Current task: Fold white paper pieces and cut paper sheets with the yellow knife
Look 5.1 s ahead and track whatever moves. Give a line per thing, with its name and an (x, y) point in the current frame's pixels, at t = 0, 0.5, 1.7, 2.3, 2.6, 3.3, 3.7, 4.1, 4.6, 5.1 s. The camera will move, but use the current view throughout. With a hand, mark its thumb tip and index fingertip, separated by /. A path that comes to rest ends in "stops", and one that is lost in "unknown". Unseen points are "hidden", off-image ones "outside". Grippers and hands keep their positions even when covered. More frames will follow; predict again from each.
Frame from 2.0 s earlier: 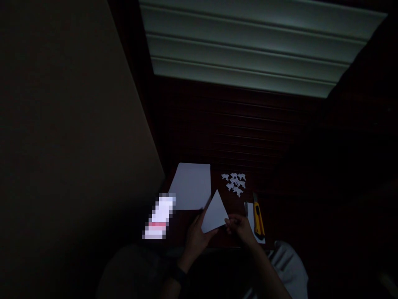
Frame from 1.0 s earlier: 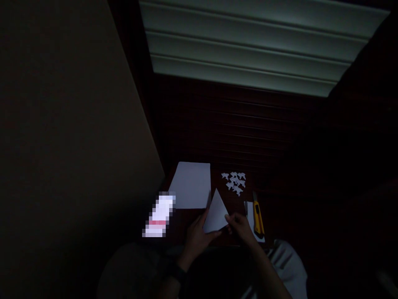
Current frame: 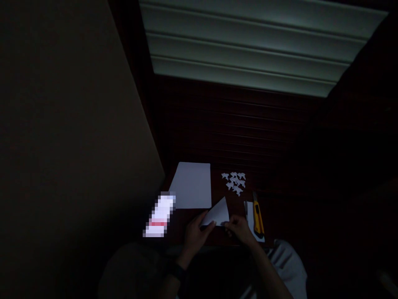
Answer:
folded white paper triangle: (218, 214) (220, 215) (214, 223) (214, 225) (220, 229) (224, 205) (225, 210) (227, 215) (222, 220) (221, 220)
left hand: (212, 222)/(210, 211) (211, 221)/(210, 212) (201, 209)/(201, 205) (197, 216)/(199, 214) (196, 228)/(199, 220) (210, 226)/(211, 223) (224, 235)/(225, 234) (218, 225)/(214, 214) (212, 212)/(212, 209) (212, 216)/(210, 209)
right hand: (225, 223)/(230, 227) (226, 227)/(231, 229) (229, 223)/(230, 211) (233, 221)/(229, 218) (244, 231)/(237, 218) (243, 210)/(243, 200) (236, 207)/(235, 197) (230, 211)/(230, 203) (222, 214)/(221, 207) (223, 214)/(223, 208)

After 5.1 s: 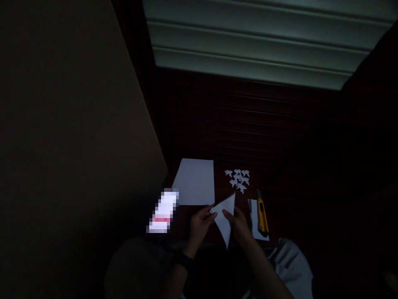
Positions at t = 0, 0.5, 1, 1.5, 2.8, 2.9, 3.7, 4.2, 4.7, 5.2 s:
folded white paper triangle: (225, 218) (225, 220) (225, 221) (223, 222) (221, 228) (221, 228) (221, 228) (221, 227) (221, 219) (222, 219)
right hand: (227, 211)/(226, 205) (227, 213)/(226, 207) (225, 215)/(226, 208) (231, 205)/(237, 193) (223, 208)/(224, 209) (223, 208)/(224, 209) (223, 208)/(224, 209) (225, 205)/(228, 197) (224, 212)/(223, 207) (226, 214)/(225, 209)

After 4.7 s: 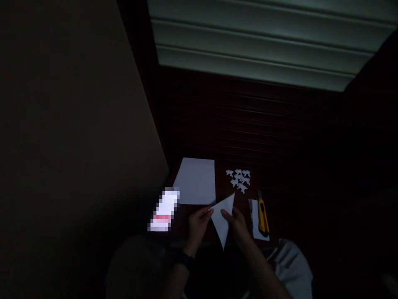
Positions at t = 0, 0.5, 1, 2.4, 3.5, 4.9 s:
folded white paper triangle: (223, 218) (224, 219) (222, 223) (223, 223) (224, 238) (223, 242)
left hand: (212, 212)/(212, 207) (213, 212)/(214, 208) (215, 214)/(216, 208) (215, 213)/(216, 209) (219, 215)/(220, 205) (219, 217)/(221, 208)
right hand: (226, 212)/(224, 207) (228, 214)/(227, 209) (224, 217)/(224, 211) (227, 213)/(226, 214) (221, 225)/(222, 216) (225, 211)/(223, 209)

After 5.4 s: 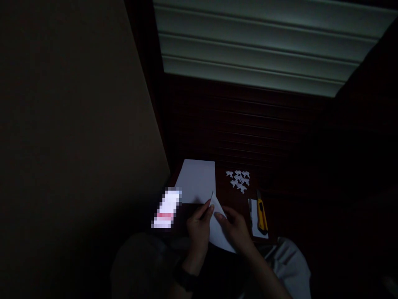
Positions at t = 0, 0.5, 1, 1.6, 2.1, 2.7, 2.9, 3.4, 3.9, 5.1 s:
folded white paper triangle: (218, 228) (215, 221) (217, 221) (222, 234) (224, 236) (226, 237) (227, 237) (216, 221) (215, 221) (224, 241)
left hand: (213, 209)/(211, 201) (210, 205)/(209, 198) (212, 205)/(212, 197) (219, 210)/(222, 201) (220, 211)/(222, 203) (219, 212)/(221, 203) (220, 213)/(220, 204) (211, 205)/(209, 199) (211, 202)/(211, 195) (227, 213)/(224, 208)
right hand: (221, 213)/(218, 207) (220, 221)/(221, 205) (221, 223)/(221, 206) (227, 202)/(223, 198) (225, 202)/(221, 198) (225, 200)/(221, 199) (225, 200)/(222, 198) (220, 228)/(223, 203) (223, 228)/(222, 204) (227, 203)/(222, 200)

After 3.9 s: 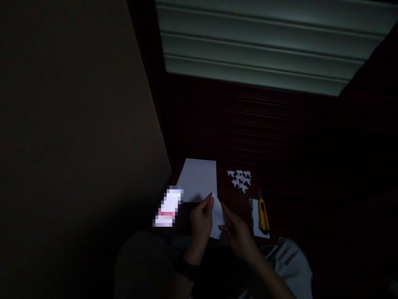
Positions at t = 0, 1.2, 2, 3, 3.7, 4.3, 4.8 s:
folded white paper triangle: (216, 220) (225, 240) (224, 233) (220, 224) (226, 235) (226, 233) (227, 232)
left hand: (213, 201)/(212, 194) (228, 212)/(225, 208) (226, 213)/(225, 207) (216, 203)/(216, 192) (223, 212)/(225, 203) (225, 214)/(226, 206) (225, 214)/(224, 210)
right hand: (224, 227)/(223, 204) (228, 203)/(223, 200) (229, 204)/(226, 203) (227, 220)/(225, 203) (229, 203)/(226, 198) stops

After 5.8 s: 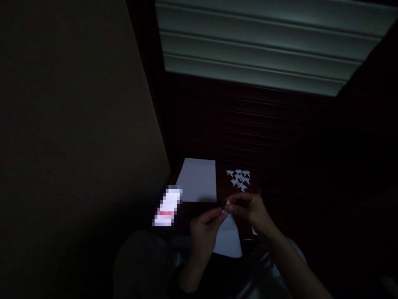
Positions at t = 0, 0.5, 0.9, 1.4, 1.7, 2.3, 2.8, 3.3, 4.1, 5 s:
folded white paper triangle: (228, 236) (229, 241) (228, 242) (229, 244) (228, 243) (227, 242) (229, 236) (229, 236) (229, 240) (230, 250)
left hand: (225, 215)/(223, 209) (229, 217)/(227, 211) (227, 215)/(224, 211) (228, 216)/(224, 210) (227, 216)/(223, 210) (225, 214)/(223, 207) (224, 214)/(226, 202) (224, 215)/(224, 203) (227, 215)/(228, 213) (228, 220)/(230, 222)
right hand: (229, 207)/(228, 203) (231, 203)/(231, 206) (228, 207)/(228, 209) (229, 206)/(229, 209) (228, 204)/(228, 208) (229, 206)/(229, 210) (230, 202)/(230, 207) (231, 201)/(230, 207) (229, 203)/(230, 207) (232, 199)/(232, 203)

